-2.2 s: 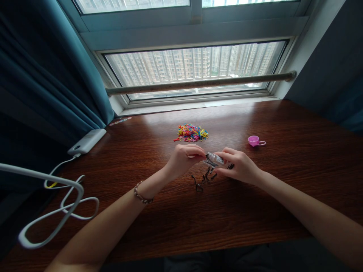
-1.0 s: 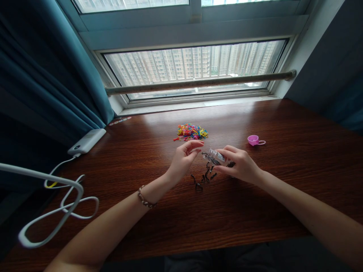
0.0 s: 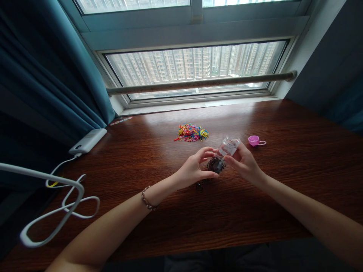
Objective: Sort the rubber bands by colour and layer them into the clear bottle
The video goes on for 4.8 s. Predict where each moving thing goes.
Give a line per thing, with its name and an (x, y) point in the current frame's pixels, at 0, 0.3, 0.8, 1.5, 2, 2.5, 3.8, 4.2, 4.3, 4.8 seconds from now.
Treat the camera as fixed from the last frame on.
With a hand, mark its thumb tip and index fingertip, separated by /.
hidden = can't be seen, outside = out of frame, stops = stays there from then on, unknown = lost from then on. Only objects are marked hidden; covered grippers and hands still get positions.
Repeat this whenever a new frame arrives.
clear plastic bottle: (223, 155) (209, 139) (187, 146) (187, 151) (187, 151) (189, 153) (197, 162) stops
bunch of black rubber bands: (200, 185) (200, 185) (204, 179) (209, 172) (209, 175) (216, 165) (215, 157) (212, 156) (212, 157) (209, 160)
left hand: (217, 175)/(216, 150) (208, 158)/(206, 143) (186, 162)/(182, 148) (184, 161)/(182, 148) (183, 161)/(181, 148) (184, 163)/(183, 150) (190, 172)/(192, 157) stops
right hand: (224, 159)/(222, 148) (213, 170)/(210, 152) (199, 187)/(191, 187) (210, 165)/(206, 163) (210, 183)/(204, 176) (213, 167)/(211, 168) (215, 159)/(217, 153) (218, 158)/(219, 151) (218, 158)/(218, 152) (218, 157)/(217, 155)

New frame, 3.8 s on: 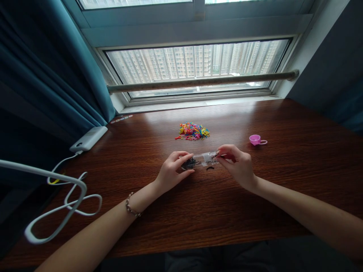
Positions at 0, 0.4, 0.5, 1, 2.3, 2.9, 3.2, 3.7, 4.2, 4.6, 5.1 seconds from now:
clear plastic bottle: (199, 160) (200, 160) (199, 160) (199, 159) (184, 145) (198, 158) (198, 157) (213, 150) (236, 124) stops
black rubber band: (210, 168) (210, 168) (210, 168) (210, 168) (209, 168) (216, 155) hidden hidden hidden hidden hidden
left hand: (192, 170)/(194, 155) (192, 170)/(193, 155) (192, 170)/(193, 155) (191, 170)/(193, 155) (186, 161)/(183, 148) (191, 167)/(190, 153) (191, 167)/(191, 153) (192, 173)/(191, 152) (191, 170)/(193, 155) (190, 169)/(194, 157) (188, 164)/(190, 155)
right hand: (217, 158)/(219, 151) (220, 157)/(222, 150) (220, 157)/(221, 151) (220, 156)/(219, 154) (213, 168)/(209, 163) (220, 155)/(221, 148) (221, 155)/(219, 145) (220, 152)/(226, 132) (235, 119)/(247, 108) (233, 123)/(244, 110) (219, 140)/(217, 128)

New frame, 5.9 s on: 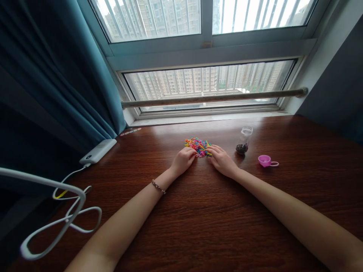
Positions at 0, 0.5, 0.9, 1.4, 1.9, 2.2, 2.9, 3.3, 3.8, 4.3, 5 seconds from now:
blue rubber band: hidden hidden hidden hidden hidden hidden (212, 152) (201, 171) (194, 201) stops
blue rubber band: hidden hidden hidden hidden hidden hidden hidden (192, 152) (204, 172) (206, 189) (206, 189)
blue rubber band: hidden hidden hidden hidden hidden hidden hidden hidden hidden (214, 153) (201, 192)
left hand: (195, 154)/(198, 154) (191, 154)/(195, 153) (189, 153)/(192, 150) (189, 154)/(192, 152) (192, 155)/(193, 155) (193, 156)/(195, 156) (189, 152)/(190, 150) (193, 152)/(194, 151) (202, 172)/(207, 171) (182, 148)/(185, 144) (185, 150)/(189, 147)
right hand: (211, 158)/(206, 152) (210, 158)/(205, 154) (209, 159)/(204, 154) (212, 155)/(206, 151) (215, 152)/(210, 151) (215, 152)/(210, 151) (215, 152)/(211, 152) (204, 171)/(200, 170) (216, 156)/(213, 153) (216, 154)/(212, 152) (201, 184)/(199, 186)

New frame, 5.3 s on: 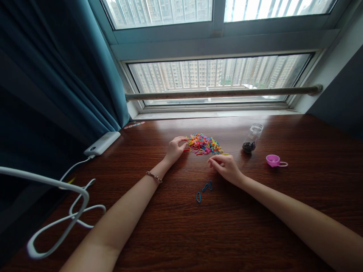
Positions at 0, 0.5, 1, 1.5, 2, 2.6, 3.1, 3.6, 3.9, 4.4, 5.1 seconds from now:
blue rubber band: hidden (185, 139) (185, 140) (213, 180) stops
blue rubber band: hidden hidden hidden (218, 151) (202, 183) (200, 187) stops
blue rubber band: hidden hidden hidden hidden hidden hidden (199, 148) (208, 160) (205, 179) stops
blue rubber band: hidden hidden hidden hidden hidden hidden hidden hidden hidden (213, 153) (205, 164)
left hand: (187, 143)/(189, 140) (183, 141)/(186, 140) (185, 142)/(189, 138) (214, 170)/(217, 171) (197, 152)/(205, 148) (196, 155)/(206, 153) (199, 151)/(200, 151) (207, 160)/(208, 159) (214, 170)/(216, 168) (205, 157)/(209, 156) (200, 151)/(202, 148)
right hand: (211, 161)/(209, 166) (221, 150)/(217, 149) (221, 153)/(215, 153) (220, 152)/(216, 151) (207, 181)/(208, 181) (219, 153)/(216, 156) (219, 152)/(215, 155) (220, 152)/(215, 154) (219, 153)/(214, 155) (216, 155)/(212, 158) (211, 167)/(207, 167)

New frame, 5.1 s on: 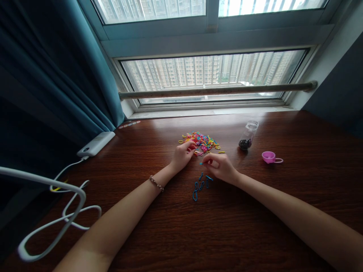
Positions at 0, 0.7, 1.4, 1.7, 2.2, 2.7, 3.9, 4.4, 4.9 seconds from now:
blue rubber band: (201, 162) (204, 189) stops
blue rubber band: (196, 146) (204, 159) (203, 184) (203, 184) hidden hidden hidden hidden hidden
left hand: (196, 150)/(197, 147) (204, 159)/(206, 159) (199, 153)/(203, 148) (198, 151)/(200, 146) (193, 149)/(192, 149) (191, 152)/(199, 147) (190, 149)/(194, 145) (196, 153)/(202, 150) (193, 154)/(200, 150)
right hand: (206, 165)/(202, 166) (211, 153)/(206, 149) (210, 154)/(207, 143) (209, 155)/(206, 145) (215, 148)/(214, 147) stops

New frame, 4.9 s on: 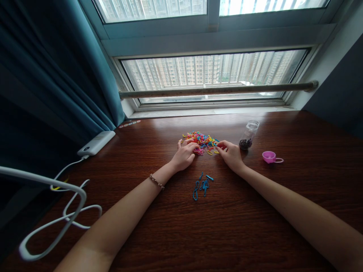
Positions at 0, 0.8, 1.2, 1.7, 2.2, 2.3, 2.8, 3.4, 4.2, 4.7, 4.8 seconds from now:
blue rubber band: (216, 144) (215, 145) (216, 146) (217, 144) (217, 144) (217, 144) (215, 157) (212, 175) stops
blue rubber band: hidden hidden hidden hidden (188, 141) (188, 141) (190, 142) (207, 164) (210, 187) stops
left hand: (193, 154)/(201, 149) (190, 148)/(197, 147) (189, 151)/(198, 149) (185, 144)/(191, 140) (189, 142)/(188, 140) (189, 143)/(188, 141) (191, 143)/(190, 141) (206, 164)/(211, 163) (199, 150)/(202, 148) (197, 149)/(198, 147) (200, 152)/(202, 150)
right hand: (217, 147)/(217, 147) (217, 147)/(215, 148) (217, 147)/(215, 148) (219, 146)/(216, 147) (218, 146)/(216, 147) (218, 146)/(216, 147) (201, 175)/(198, 173) (210, 154)/(208, 144) (217, 146)/(216, 145) stops

